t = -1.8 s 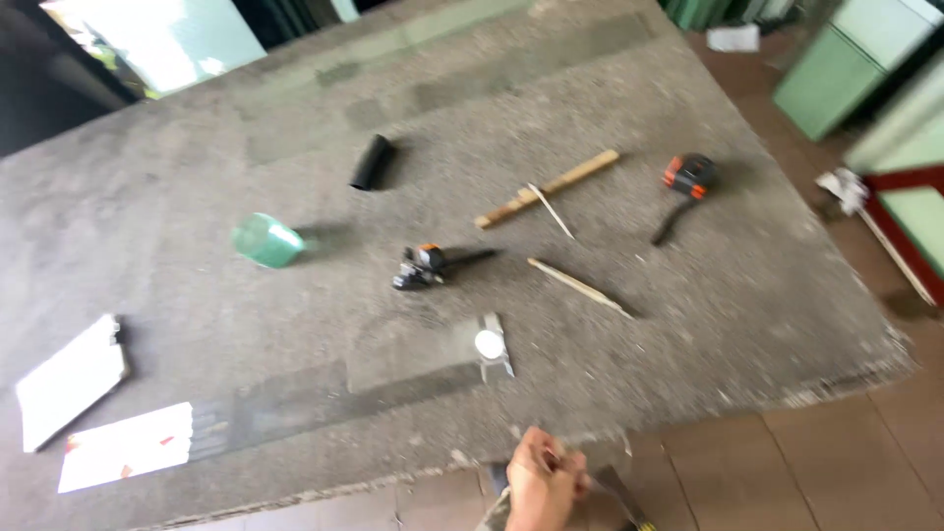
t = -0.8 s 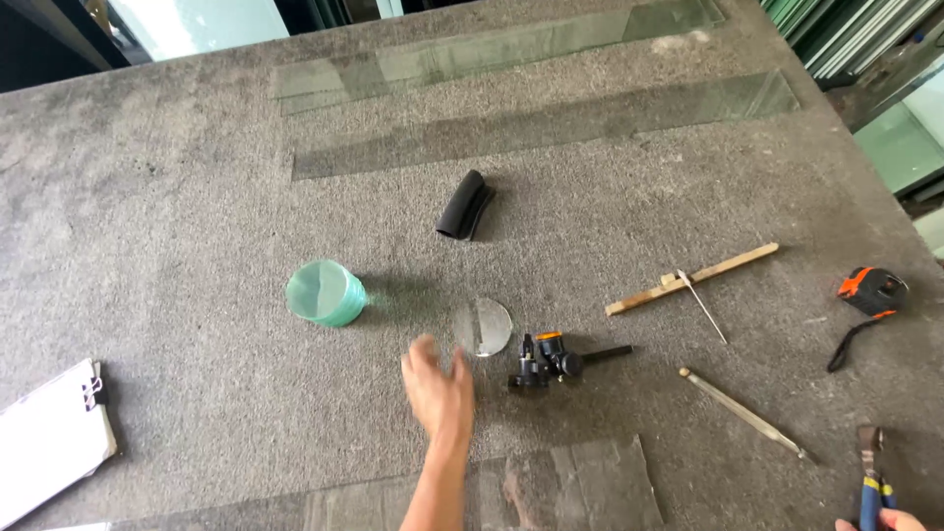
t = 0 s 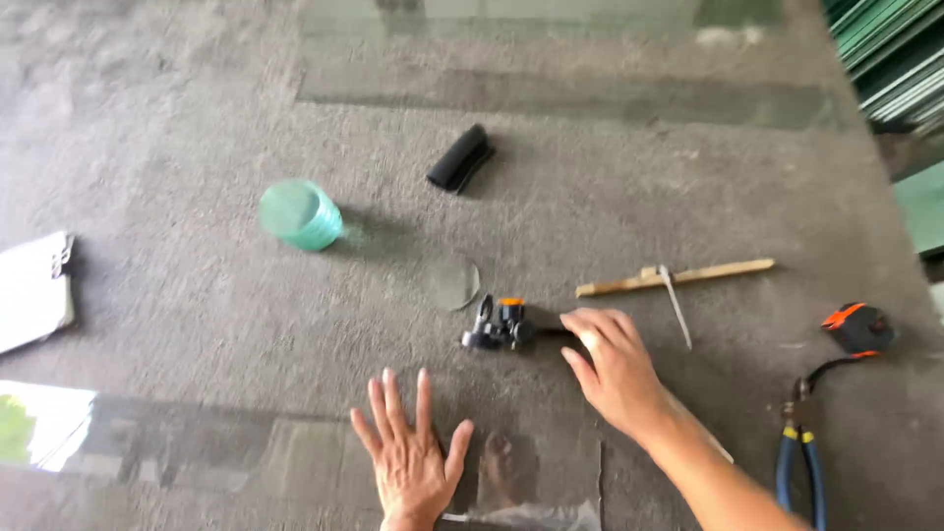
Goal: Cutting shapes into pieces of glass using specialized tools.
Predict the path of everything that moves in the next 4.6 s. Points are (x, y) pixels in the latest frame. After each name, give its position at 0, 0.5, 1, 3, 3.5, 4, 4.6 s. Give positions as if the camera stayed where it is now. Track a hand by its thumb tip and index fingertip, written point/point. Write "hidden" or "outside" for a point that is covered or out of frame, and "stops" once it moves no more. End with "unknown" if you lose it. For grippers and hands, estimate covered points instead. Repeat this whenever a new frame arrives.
black circle glass cutter with orange knob: (510, 327) (514, 339) outside outside (593, 523) (598, 508) (574, 502)
left hand: (463, 428)/(413, 379) (473, 403)/(422, 358) outside/(543, 493) (515, 511)/(518, 505) outside/(550, 458) (566, 525)/(561, 460) (568, 525)/(561, 465)
right hand: (568, 357)/(568, 327) (541, 362)/(547, 351) outside unknown

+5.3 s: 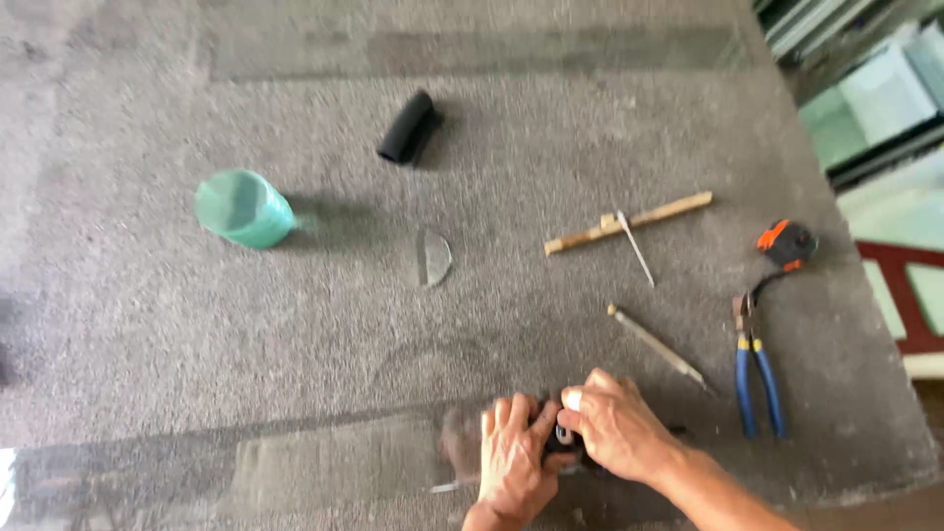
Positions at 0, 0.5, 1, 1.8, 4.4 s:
black circle glass cutter with orange knob: (575, 438) (604, 433) stops
long white cotton swab: (636, 248) (635, 249) (734, 341) (927, 519) (606, 502)
left hand: (573, 452)/(556, 401) (468, 409)/(425, 366) (423, 366)/(363, 341) (449, 358)/(415, 331) (383, 407)/(323, 400)
right hand: (563, 417)/(566, 405) (641, 300)/(651, 302) (640, 356)/(640, 352) outside outside/(640, 527)

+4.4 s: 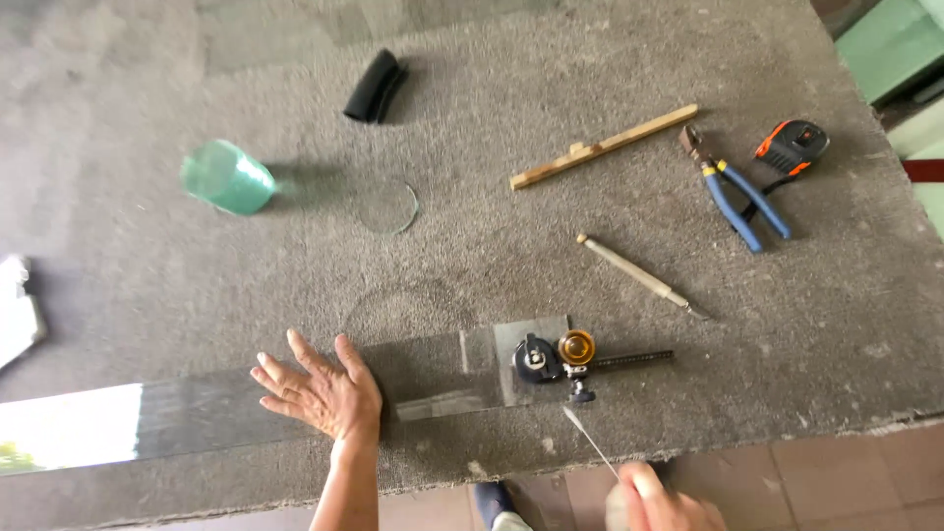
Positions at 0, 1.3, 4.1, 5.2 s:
black circle glass cutter with orange knob: (571, 358) (571, 358) (577, 380) (598, 409)
long white cotton swab: (593, 444) hidden (609, 168) (609, 168)
left hand: (344, 343)/(288, 337) (351, 341)/(299, 334) (353, 338)/(298, 328) (360, 328)/(300, 322)
right hand: (622, 484)/(624, 465) (594, 397)/(597, 393) (625, 382)/(631, 371) (618, 450)/(631, 455)

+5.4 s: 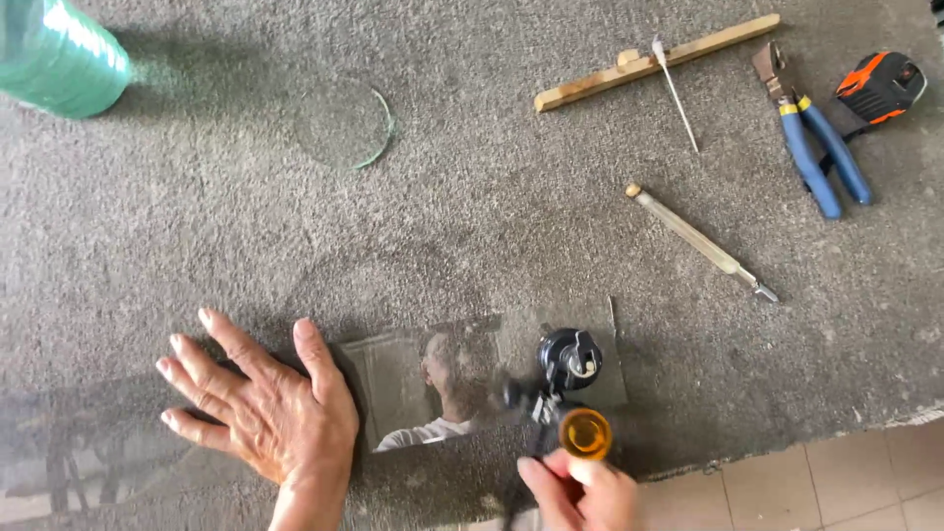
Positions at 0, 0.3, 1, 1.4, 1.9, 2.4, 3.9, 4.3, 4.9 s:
black circle glass cutter with orange knob: (569, 406) (568, 400) (552, 420) (603, 312) (635, 357) (611, 349) (458, 185) stops
pen-style glass cutter with brass end: (702, 243) (702, 243) (702, 243) (702, 243) (702, 243) (702, 243) (626, 404) (625, 409) (682, 474)
left hand: (308, 327)/(201, 319) (297, 333)/(188, 325) (297, 328)/(193, 324) (297, 327)/(191, 322) (299, 323)/(193, 315) (306, 328)/(186, 316) (420, 227)/(336, 181) (293, 316)/(190, 283) (286, 308)/(192, 273)
right hand: (531, 467)/(552, 478) (598, 462)/(615, 457) (498, 432)/(438, 363) (586, 298)/(632, 217) (655, 377)/(730, 362) (651, 327)/(695, 280) (657, 434)/(665, 405) (652, 453)/(665, 428) (619, 457)/(618, 430)

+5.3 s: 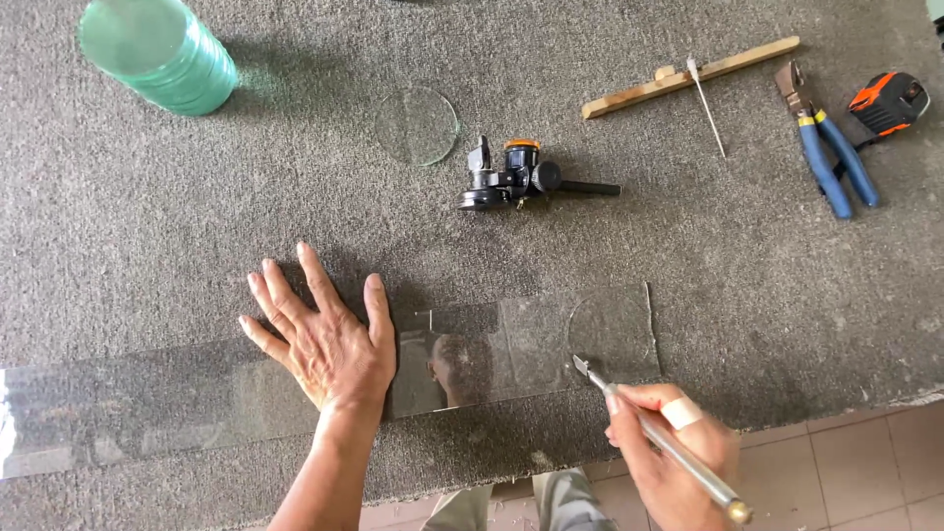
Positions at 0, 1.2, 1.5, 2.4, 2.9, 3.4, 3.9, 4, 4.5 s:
pen-style glass cutter with brass end: (659, 438) (631, 357) (625, 370) (652, 424) (651, 499) (739, 410) (736, 380) (726, 405) (666, 417)
long clear glass strip: (280, 386) (280, 386) (280, 386) (280, 386) (280, 386) (280, 386) (293, 369) (308, 358) (328, 368)
left hand: (374, 282)/(299, 249) (371, 280)/(296, 249) (370, 281)/(292, 249) (369, 284)/(294, 252) (369, 288)/(287, 256) (470, 417)/(483, 414) (466, 339)/(483, 364) (474, 323)/(481, 346) (479, 356)/(493, 356)
right hand: (616, 403)/(621, 392) (590, 321)/(601, 332) (588, 331)/(603, 343) (608, 384)/(619, 395) (610, 433)/(625, 443) (706, 386)/(683, 370) (718, 398)/(695, 393) (708, 406)/(690, 406) (654, 398)/(630, 404)

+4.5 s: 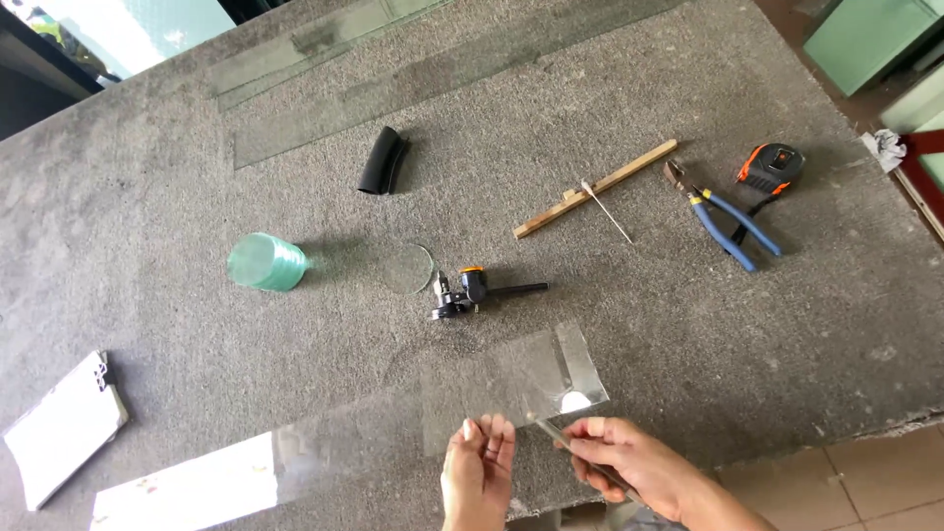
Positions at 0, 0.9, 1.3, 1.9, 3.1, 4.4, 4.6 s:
blue-handled pliers: (706, 204) (706, 204) (706, 204) (706, 204) (773, 272) outside outside
pen-style glass cutter with brass end: (583, 457) (582, 431) (619, 423) (646, 437) (695, 292) stops
rounded glass piece with jagged corners: hidden hidden (600, 392) (614, 420) (596, 440) (631, 449) (634, 451)
left hand: (465, 422)/(477, 422) (452, 431)/(480, 432) (455, 419)/(480, 421) (578, 420)/(579, 425) (580, 443)/(578, 439) (626, 455)/(589, 419) (626, 455)/(590, 419)
right hand: (574, 443)/(564, 450) (545, 419)/(554, 453) (586, 421)/(604, 448) (641, 452)/(663, 446) (786, 317)/(799, 322) outside outside

